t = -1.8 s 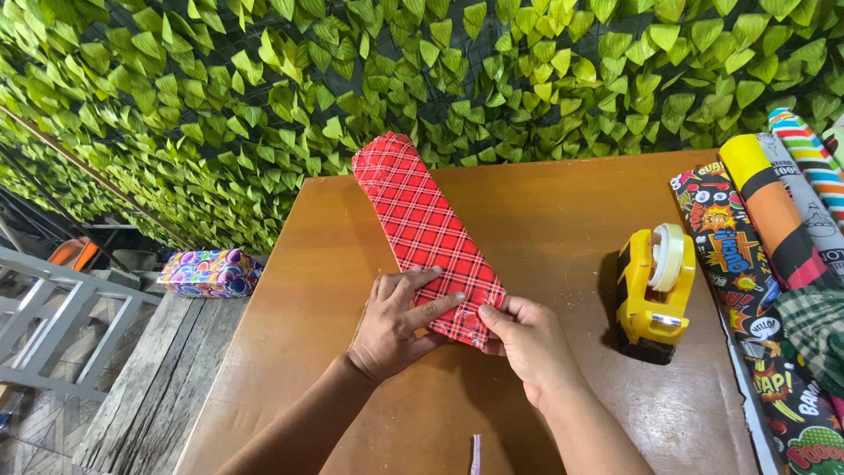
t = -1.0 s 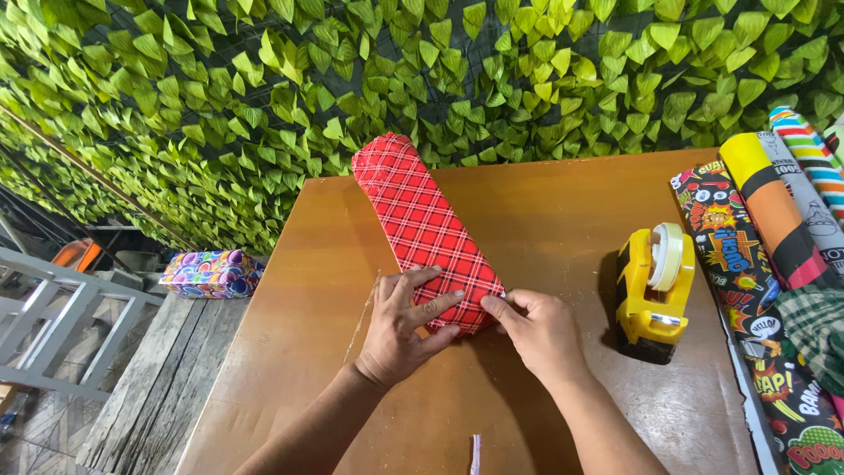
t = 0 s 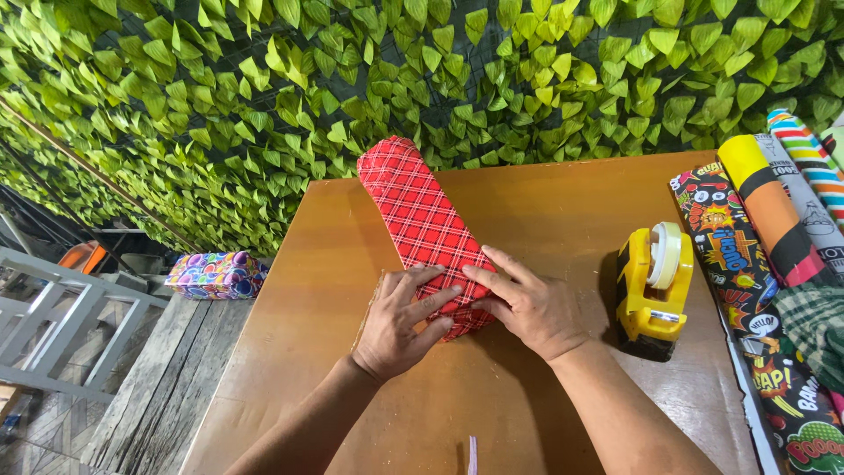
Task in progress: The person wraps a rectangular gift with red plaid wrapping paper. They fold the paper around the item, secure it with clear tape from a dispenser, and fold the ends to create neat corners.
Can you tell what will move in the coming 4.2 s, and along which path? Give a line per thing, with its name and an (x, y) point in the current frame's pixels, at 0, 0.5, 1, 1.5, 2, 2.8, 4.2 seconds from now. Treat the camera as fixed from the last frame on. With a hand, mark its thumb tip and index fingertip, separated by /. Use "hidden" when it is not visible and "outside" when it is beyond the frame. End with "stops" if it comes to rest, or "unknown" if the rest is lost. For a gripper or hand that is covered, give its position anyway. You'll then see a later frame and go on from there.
gift wrapped in red plaid paper: (425, 235) (428, 229) (428, 226) (451, 227) (447, 256) (469, 272) (492, 261)
left hand: (449, 328)/(455, 287) (441, 329)/(438, 280) (444, 324)/(440, 279) (431, 343)/(392, 241) (444, 306)/(443, 242) (466, 323)/(475, 274) (497, 318)/(506, 274)
right hand: (479, 309)/(468, 271) (471, 325)/(463, 266) (472, 310)/(469, 266) (471, 273)/(489, 218) (462, 260)/(481, 166) (507, 329)/(493, 264) (660, 286)/(658, 308)

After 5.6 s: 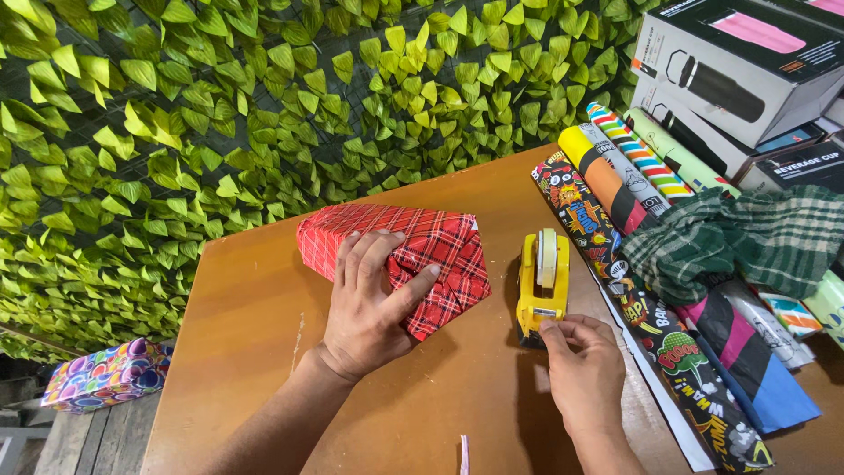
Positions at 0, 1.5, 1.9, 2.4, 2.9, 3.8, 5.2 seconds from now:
gift wrapped in red plaid paper: (400, 261) (403, 259) (396, 263) (407, 264) (403, 262) (409, 265) (415, 278)
piece of clear tape: hidden (555, 339) (452, 309) (446, 306) (441, 304) hidden hidden
left hand: (433, 303)/(435, 268) (426, 313)/(416, 277) (424, 322)/(420, 286) (423, 331)/(433, 295) (430, 332)/(434, 304) (419, 340)/(428, 310) (417, 338)/(413, 288)
right hand: (546, 326)/(550, 332) (534, 349)/(542, 344) (459, 315)/(460, 318) (450, 309)/(458, 317) (440, 306)/(455, 309) (454, 326)/(505, 339) (516, 289)/(509, 273)

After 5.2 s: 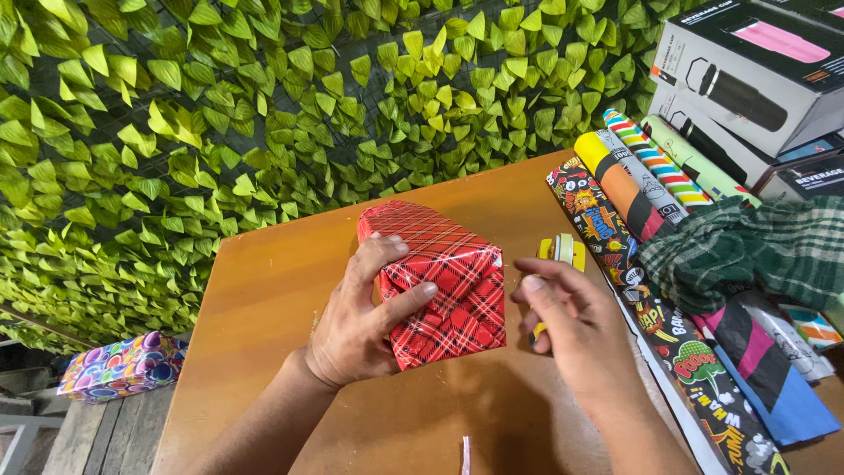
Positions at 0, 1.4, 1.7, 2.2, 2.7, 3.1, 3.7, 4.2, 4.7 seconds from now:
piece of clear tape: hidden hidden hidden (549, 330) (484, 331) (474, 318) (474, 317) (483, 329) (476, 322)
left hand: (432, 338)/(432, 287) (440, 336)/(447, 289) (434, 332)/(439, 286) (434, 332)/(438, 288) (438, 337)/(435, 292) (440, 337)/(441, 297) (438, 349)/(448, 310) (439, 347)/(450, 308) (438, 352)/(455, 318)
right hand: (532, 292)/(524, 277) (557, 328)/(555, 335) (553, 333)/(554, 337) (550, 335)/(552, 347) (493, 349)/(496, 342) (479, 324)/(485, 321) (478, 318)/(490, 315) (491, 343)/(495, 353) (481, 330)/(490, 333)

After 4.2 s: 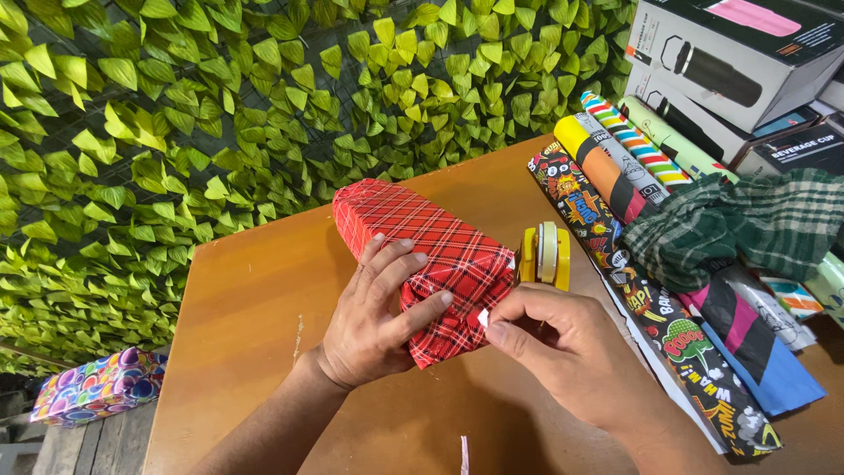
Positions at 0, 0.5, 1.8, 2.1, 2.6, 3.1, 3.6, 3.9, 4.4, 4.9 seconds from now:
gift wrapped in red plaid paper: (425, 261) (425, 262) (437, 275) (450, 277) (450, 264) (425, 274) (380, 228) (366, 300) (326, 321) (319, 326)
left hand: (438, 339)/(447, 299) (437, 344)/(453, 309) (453, 355)/(462, 313) (478, 369)/(477, 295) (464, 338)/(457, 306) (457, 385)/(448, 364) (390, 326)/(346, 272) (326, 369)/(330, 274) (371, 316)/(377, 279) (376, 301)/(358, 251)
right hand: (492, 332)/(496, 342) (481, 320)/(490, 322) (488, 315)/(491, 253) (489, 299)/(497, 249) (494, 323)/(493, 274) (488, 356)/(479, 315) (448, 342)/(434, 296) (443, 381)/(431, 347) (386, 384)/(371, 324) (391, 352)/(405, 287)

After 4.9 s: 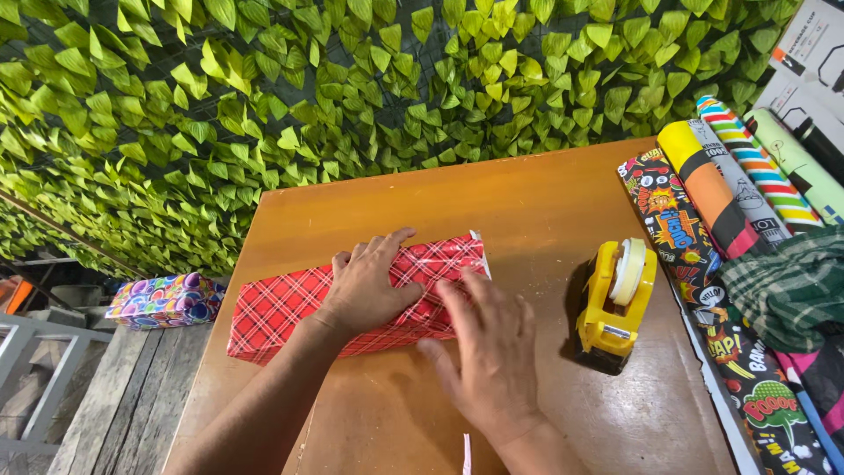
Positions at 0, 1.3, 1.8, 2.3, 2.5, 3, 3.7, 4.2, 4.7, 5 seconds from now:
left hand: (419, 286)/(410, 231) (433, 338)/(436, 264) (436, 327)/(431, 245) (430, 329)/(437, 256) (430, 331)/(439, 257) (426, 343)/(445, 261) (427, 347)/(448, 264) (434, 399)/(444, 352) (445, 406)/(434, 346) (444, 408)/(434, 346)
right hand: (425, 342)/(451, 281) (479, 311)/(497, 249) (432, 375)/(439, 332) (424, 357)/(440, 314) (428, 357)/(439, 315) (420, 369)/(434, 322) (415, 375)/(436, 310) (446, 377)/(443, 314) (456, 370)/(442, 325) (459, 371)/(450, 320)

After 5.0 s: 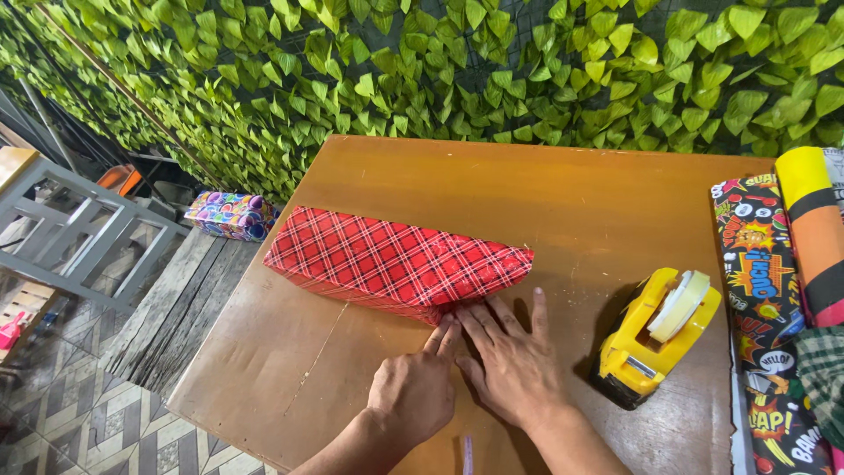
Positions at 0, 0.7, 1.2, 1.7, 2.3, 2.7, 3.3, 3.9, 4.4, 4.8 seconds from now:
left hand: (438, 387)/(445, 326) (458, 380)/(453, 316) (492, 337)/(474, 295) (495, 350)/(476, 292) (442, 312)/(439, 241) (431, 306)/(445, 242) (428, 304)/(444, 248) (432, 302)/(456, 257) stops
right hand: (462, 357)/(467, 306) (486, 338)/(487, 293) (499, 330)/(497, 288) (499, 328)/(504, 284) (491, 328)/(498, 279) (446, 295)/(451, 295) (461, 271)/(451, 272) (483, 261)/(463, 266) (507, 256)/(491, 262) (514, 254)/(498, 262)

